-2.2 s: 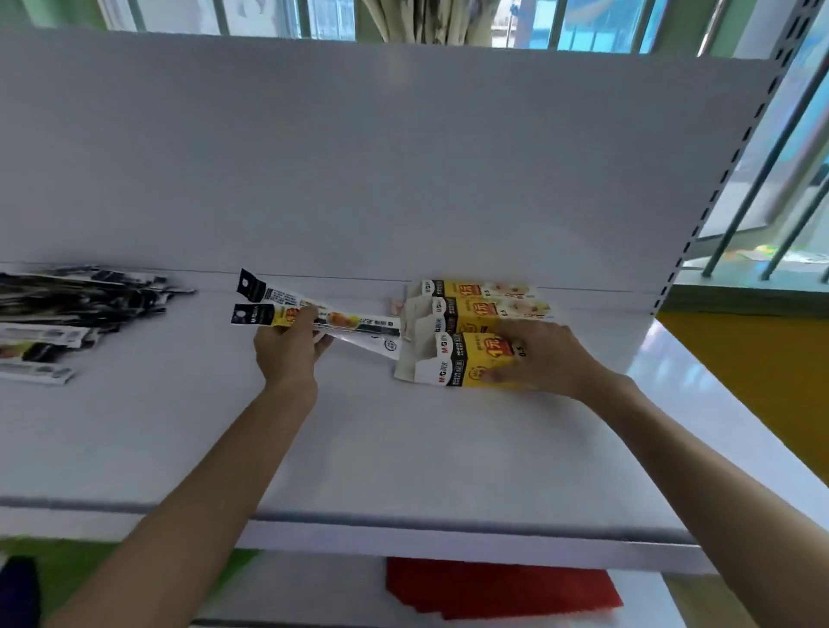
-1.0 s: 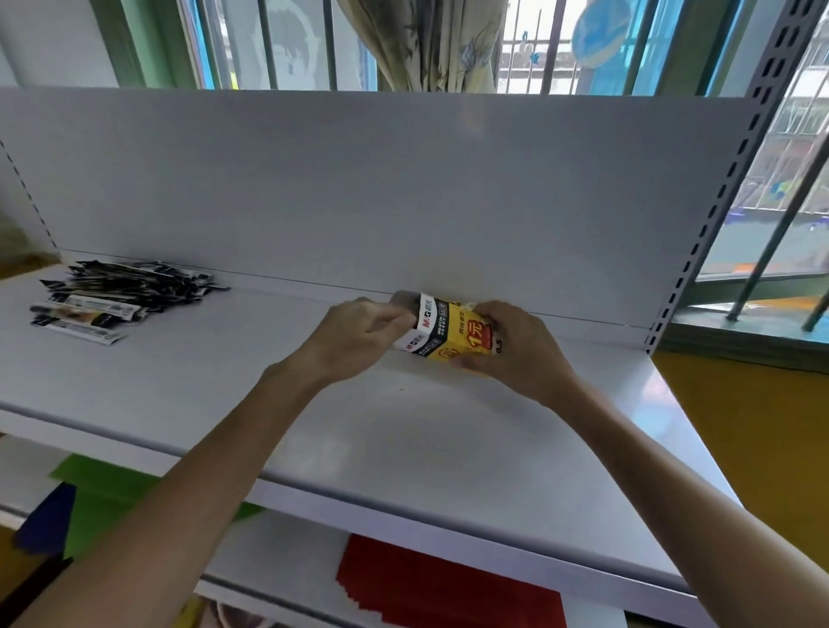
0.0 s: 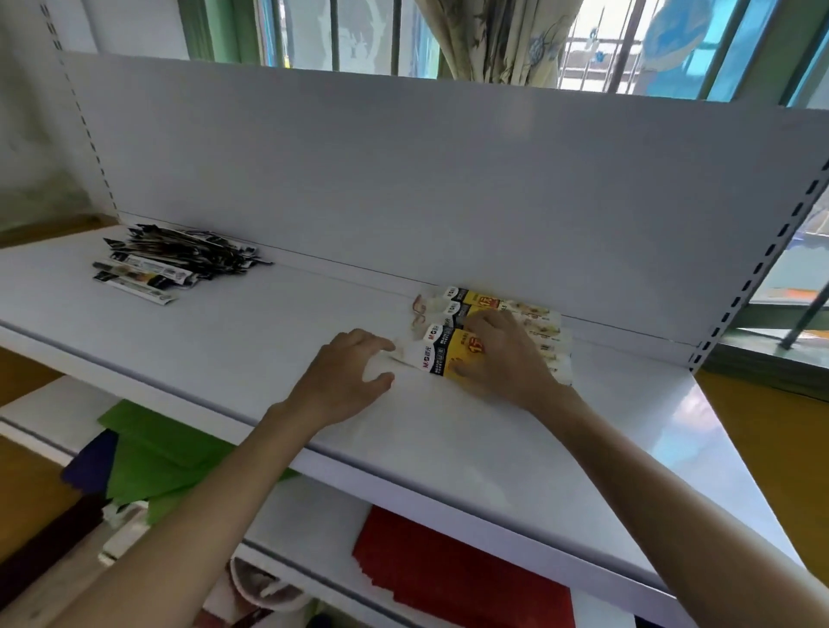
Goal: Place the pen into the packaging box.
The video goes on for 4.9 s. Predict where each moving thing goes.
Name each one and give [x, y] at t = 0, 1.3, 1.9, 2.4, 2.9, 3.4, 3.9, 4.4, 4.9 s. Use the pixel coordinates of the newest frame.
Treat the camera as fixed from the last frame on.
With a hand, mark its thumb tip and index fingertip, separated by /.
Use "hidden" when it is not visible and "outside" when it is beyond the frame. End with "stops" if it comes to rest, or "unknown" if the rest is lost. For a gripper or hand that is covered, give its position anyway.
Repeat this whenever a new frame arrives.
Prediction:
yellow pen packaging box: [466, 356] hidden hidden hidden hidden hidden [512, 369] stops
bunch of packaged pen refills: [135, 287] [88, 274] outside outside outside outside outside [66, 236] [200, 316]
packaged pen refill: hidden hidden hidden [66, 270] [54, 220] [88, 229] [41, 234] hidden hidden
left hand: [394, 366]/[397, 337] outside/[11, 279] [13, 239]/[35, 247] outside/[5, 228] [23, 229]/[44, 233] [26, 226]/[46, 225] [48, 218]/[58, 228] [131, 226]/[151, 233] [256, 330]/[259, 339]
right hand: [452, 360]/[460, 316] [142, 290]/[156, 288] [58, 254]/[71, 259] [95, 258]/[83, 258] [70, 230]/[52, 216] [91, 230]/[100, 233] [62, 241]/[57, 222] [120, 271]/[135, 272] [257, 374]/[280, 353]

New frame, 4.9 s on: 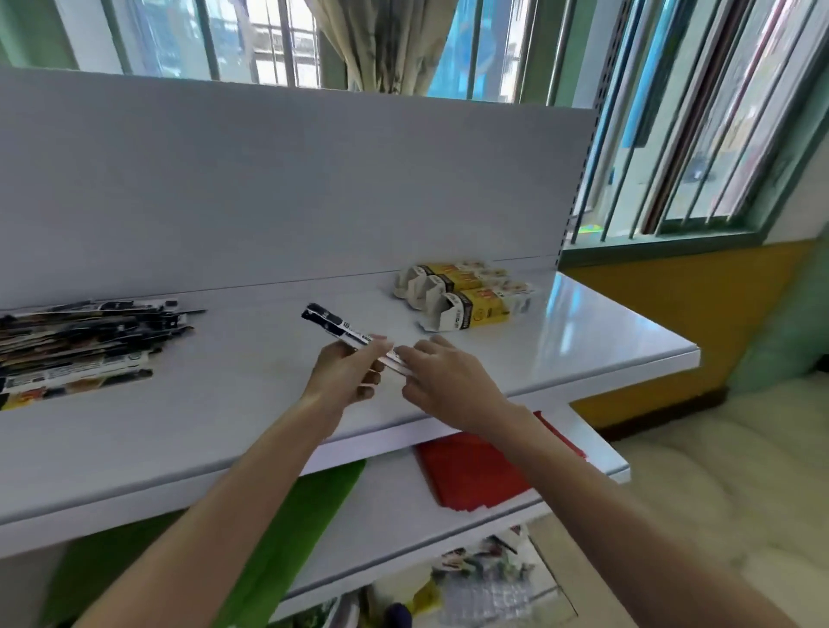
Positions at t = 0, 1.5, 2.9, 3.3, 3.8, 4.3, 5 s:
yellow pen packaging box: [479, 307] [464, 317] [473, 300] [478, 291] [479, 296] [478, 305] hidden
bunch of packaged pen refills: [363, 343] [398, 310] [463, 282] [468, 281] hidden hidden hidden
left hand: [387, 340]/[390, 348] [396, 306]/[395, 307] [471, 285]/[469, 279] [471, 274]/[461, 274] [470, 276]/[480, 275] [434, 318]/[427, 305] outside
right hand: [407, 374]/[402, 353] [509, 313]/[496, 285] [525, 303]/[514, 270] [528, 296]/[520, 265] [533, 299]/[523, 269] [492, 282]/[480, 253] [99, 425]/[65, 391]

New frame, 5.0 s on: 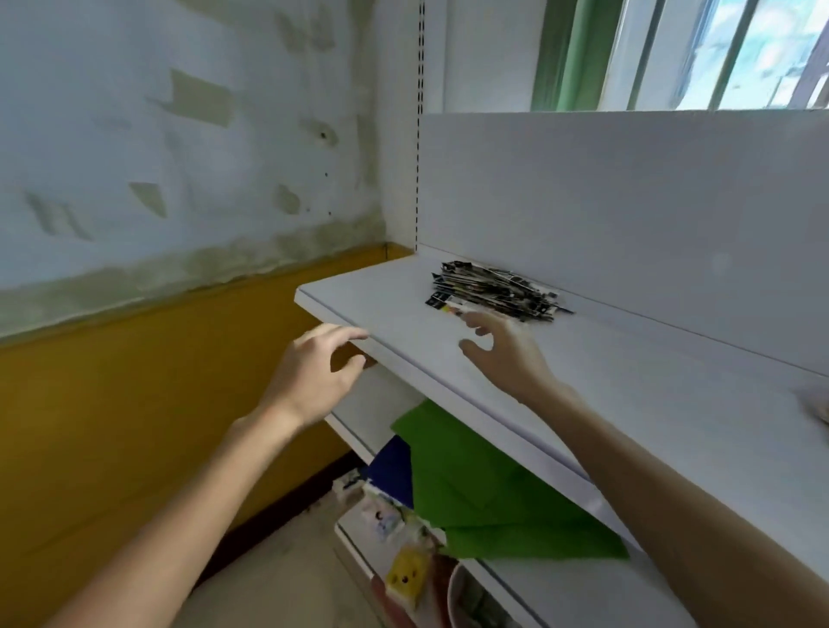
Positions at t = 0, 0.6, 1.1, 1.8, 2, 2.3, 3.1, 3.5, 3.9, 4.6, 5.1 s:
bunch of packaged pen refills: hidden [473, 265] [451, 255] [439, 240] [436, 227] [433, 217] [436, 239] [428, 239] [429, 235] [592, 304] outside
packaged pen refill: hidden hidden hidden [467, 269] [447, 243] [442, 235] hidden hidden hidden hidden hidden
packaged pen refill: hidden hidden hidden hidden hidden hidden hidden [463, 280] [462, 241] [586, 302] hidden
left hand: [362, 351]/[370, 328] [395, 296]/[404, 289] [432, 252]/[436, 240] [430, 248]/[433, 249] [437, 245]/[435, 238] [433, 241]/[430, 222] [424, 245]/[432, 248] [416, 245]/[425, 248] [423, 243]/[425, 253] [589, 306]/[604, 310] outside
right hand: [460, 338]/[460, 311] [489, 277]/[483, 269] [491, 242]/[487, 248] [485, 272]/[488, 271] [469, 239]/[460, 241] [459, 231]/[451, 226] [485, 277]/[485, 279] [482, 279]/[482, 281] [469, 251]/[469, 252] [624, 355]/[629, 357] outside

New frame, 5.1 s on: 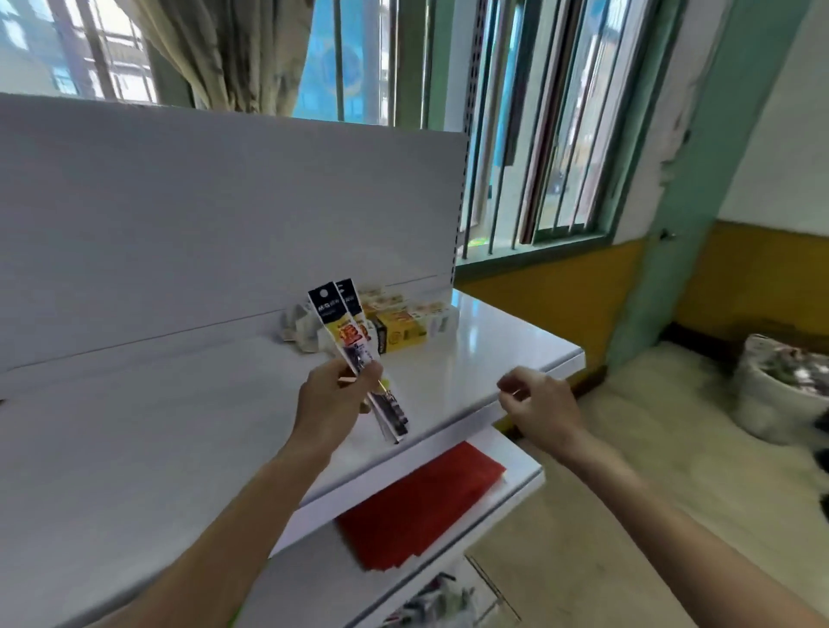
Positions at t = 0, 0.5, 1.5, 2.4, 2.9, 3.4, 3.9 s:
yellow pen packaging box: [402, 328] [402, 328] [403, 323] [411, 323] [409, 330] [413, 326] [422, 326]
bunch of packaged pen refills: [361, 359] [355, 291] [343, 326] [349, 312] [347, 326] [350, 334] [359, 335]
left hand: [377, 357]/[380, 372] [365, 292]/[369, 294] [358, 322]/[358, 313] [363, 310]/[366, 304] [371, 321]/[357, 311] [338, 328]/[315, 316] [371, 335]/[362, 320]
right hand: [500, 390]/[495, 385] [466, 319]/[465, 308] [422, 331]/[406, 300] [426, 333]/[404, 305] [424, 341]/[402, 313] [429, 334]/[408, 305] [434, 341]/[411, 309]

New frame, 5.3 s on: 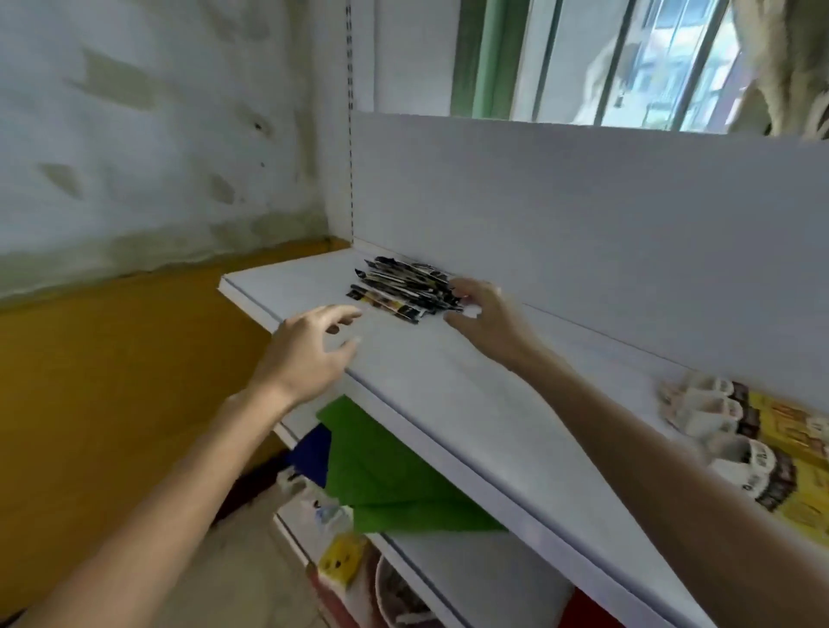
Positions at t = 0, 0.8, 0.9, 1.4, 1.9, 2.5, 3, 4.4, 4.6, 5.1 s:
yellow pen packaging box: [784, 489] [784, 489] [784, 489] [784, 489] [784, 489] [784, 489] [784, 489] [784, 489] [784, 489] [826, 488]
bunch of packaged pen refills: hidden [372, 300] [369, 296] [358, 279] [348, 264] [322, 244] [306, 257] [678, 488] [690, 472] [705, 347]
packaged pen refill: hidden hidden hidden [379, 321] [379, 321] [341, 270] hidden hidden hidden hidden
left hand: [360, 333]/[364, 302] [293, 314]/[301, 303] [304, 304]/[312, 297] [350, 287]/[356, 267] [337, 263]/[341, 270] [318, 239]/[327, 242] [318, 245]/[320, 250] [720, 481]/[717, 507] [730, 449]/[732, 470] [726, 338]/[719, 346]
right hand: [445, 311]/[449, 284] [395, 313]/[395, 312] [393, 305]/[392, 306] [371, 284]/[364, 283] [378, 292]/[378, 288] [311, 262]/[313, 273] [367, 282]/[364, 285] [722, 611]/[725, 610] outside outside

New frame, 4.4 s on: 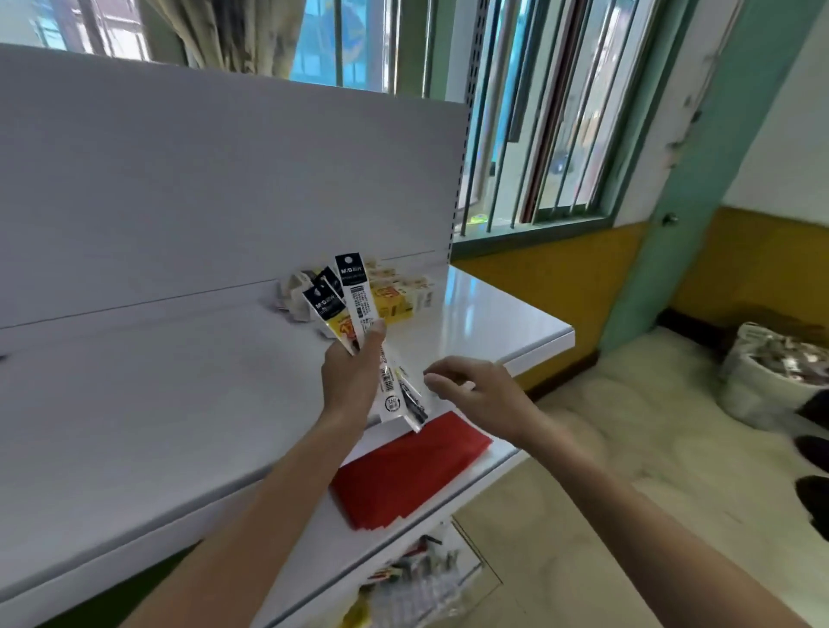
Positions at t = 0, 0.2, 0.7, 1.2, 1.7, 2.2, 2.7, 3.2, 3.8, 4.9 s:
bunch of packaged pen refills: [368, 342] [357, 331] [292, 254] [275, 291] [335, 265] [324, 276] [319, 273] [336, 281] [345, 298] hidden
left hand: [379, 320]/[388, 333] [363, 302]/[369, 312] [298, 241]/[298, 249] [286, 282]/[305, 283] [362, 261]/[349, 269] [356, 274]/[352, 282] [345, 269]/[341, 270] [366, 277]/[359, 267] [355, 298]/[352, 284] [350, 335]/[340, 330]
right hand: [424, 375]/[419, 375] [453, 356]/[449, 358] [408, 288]/[405, 273] [410, 306]/[391, 278] [412, 307]/[392, 276] [408, 312]/[389, 277] [410, 313]/[386, 277] [409, 313]/[387, 281] [417, 312]/[391, 279] [409, 317]/[384, 291]

